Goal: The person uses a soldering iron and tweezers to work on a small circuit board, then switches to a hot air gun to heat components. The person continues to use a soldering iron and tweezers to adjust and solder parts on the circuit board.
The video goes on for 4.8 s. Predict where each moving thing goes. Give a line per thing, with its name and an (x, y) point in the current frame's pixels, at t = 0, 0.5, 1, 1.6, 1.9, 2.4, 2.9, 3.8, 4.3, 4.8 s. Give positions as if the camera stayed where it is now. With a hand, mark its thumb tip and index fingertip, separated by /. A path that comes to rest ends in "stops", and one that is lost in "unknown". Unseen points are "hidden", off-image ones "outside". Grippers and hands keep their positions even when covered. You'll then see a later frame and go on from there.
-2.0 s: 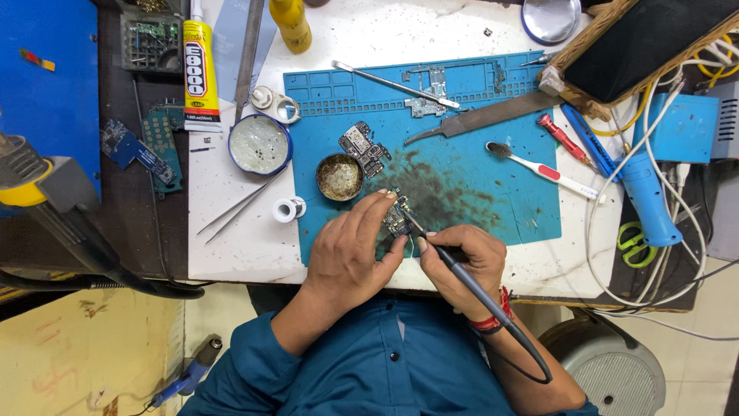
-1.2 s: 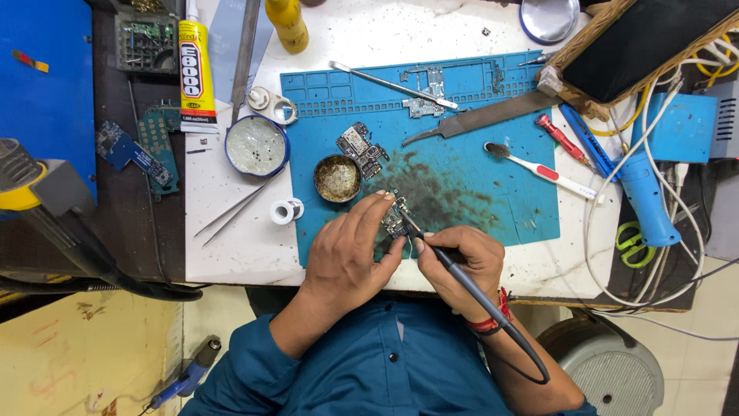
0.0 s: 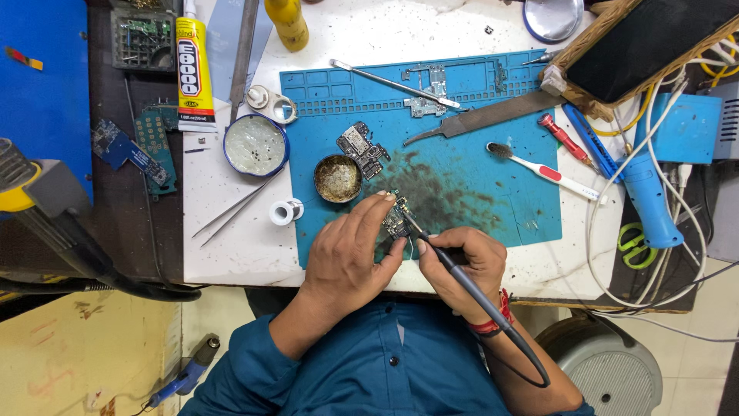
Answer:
grey soldering iron: (460, 276) (459, 275) (458, 276) (459, 276) (460, 274) (459, 274) (488, 283) (129, 30) outside outside
left hand: (402, 242)/(389, 195) (400, 243)/(388, 195) (402, 242)/(389, 195) (401, 242)/(390, 194) (401, 242)/(389, 194) (401, 242)/(388, 193) (396, 242)/(386, 195) (307, 321)/(303, 285) (241, 317)/(174, 291) (322, 294)/(307, 276)
right hand: (422, 244)/(434, 241) (422, 243)/(435, 240) (422, 244)/(434, 243) (423, 244)/(435, 242) (423, 242)/(434, 239) (423, 243)/(433, 241) (451, 237)/(462, 234) (127, 22)/(139, 3) outside (257, 202)/(259, 166)

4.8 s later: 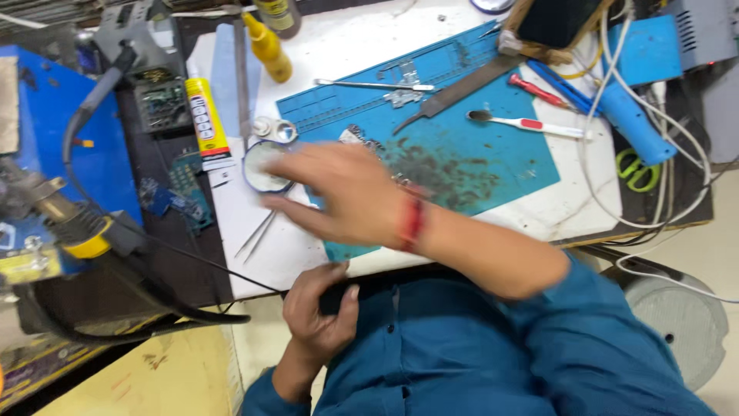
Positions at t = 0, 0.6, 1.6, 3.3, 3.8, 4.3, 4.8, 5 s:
red and white toothbrush: (528, 124) (512, 151) (449, 216) (508, 128) stops
green-handled probe tool: hidden hidden hidden outside (619, 157) (476, 245) (470, 245) (469, 245)
left hand: (352, 285)/(337, 266) (411, 218)/(387, 175) (417, 216)/(390, 175) (421, 217)/(394, 174) (416, 218)/(392, 174) stops
right hand: (286, 207)/(284, 177) (514, 166)/(511, 142) (456, 243)/(433, 202) outside (738, 146)/(728, 148) (458, 233)/(463, 226) (453, 236)/(464, 233) (453, 237)/(463, 234)

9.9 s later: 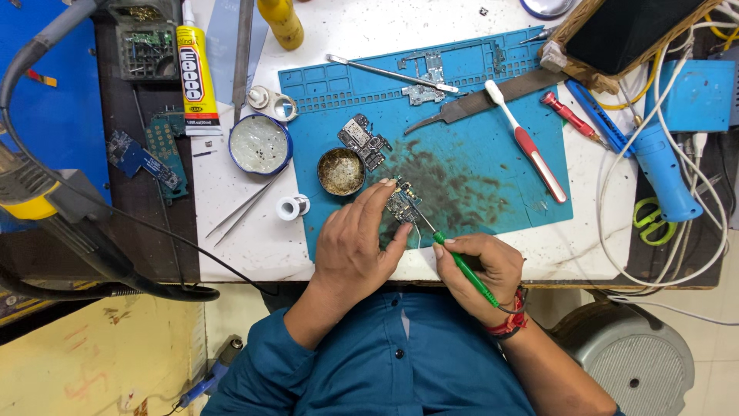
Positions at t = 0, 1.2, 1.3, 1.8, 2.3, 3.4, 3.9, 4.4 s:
green-handled probe tool: (456, 259) (455, 259) (455, 260) (455, 257) (455, 258) (496, 262) (485, 254) (466, 258)
left hand: (407, 228)/(390, 181) (408, 229)/(389, 181) (407, 229)/(389, 182) (408, 228)/(390, 181) (407, 229)/(389, 182) (414, 232)/(389, 181) (390, 232)/(405, 184) (397, 229)/(398, 183)
right hand: (442, 247)/(450, 243) (439, 249)/(448, 244) (440, 249)/(448, 244) (440, 247)/(448, 242) (439, 247)/(448, 242) (478, 249)/(484, 243) (463, 246)/(470, 238) (448, 249)/(455, 246)

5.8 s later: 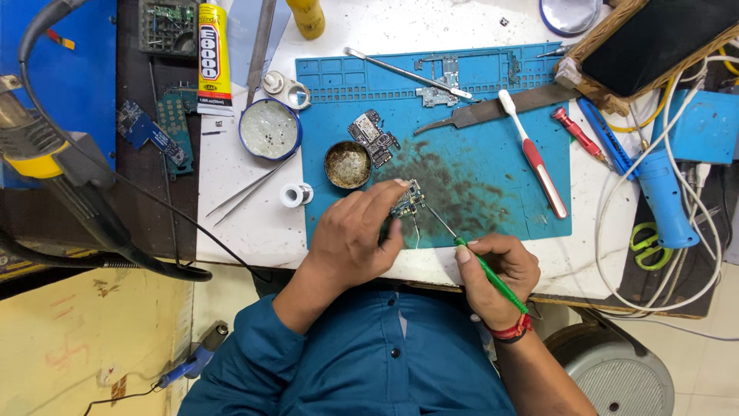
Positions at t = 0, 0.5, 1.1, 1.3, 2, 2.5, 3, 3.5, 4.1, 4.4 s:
green-handled probe tool: (479, 261) (477, 266) (462, 265) (461, 265) (462, 264) (462, 265) (460, 263) (460, 262) (466, 262) (470, 259)
right hand: (464, 249)/(473, 246) (458, 251)/(467, 246) (444, 254)/(450, 250) (444, 253)/(450, 249) (444, 254)/(449, 250) (444, 254)/(449, 250) (444, 253)/(449, 249) (443, 253)/(448, 248) (449, 250)/(454, 246) (451, 245)/(458, 241)

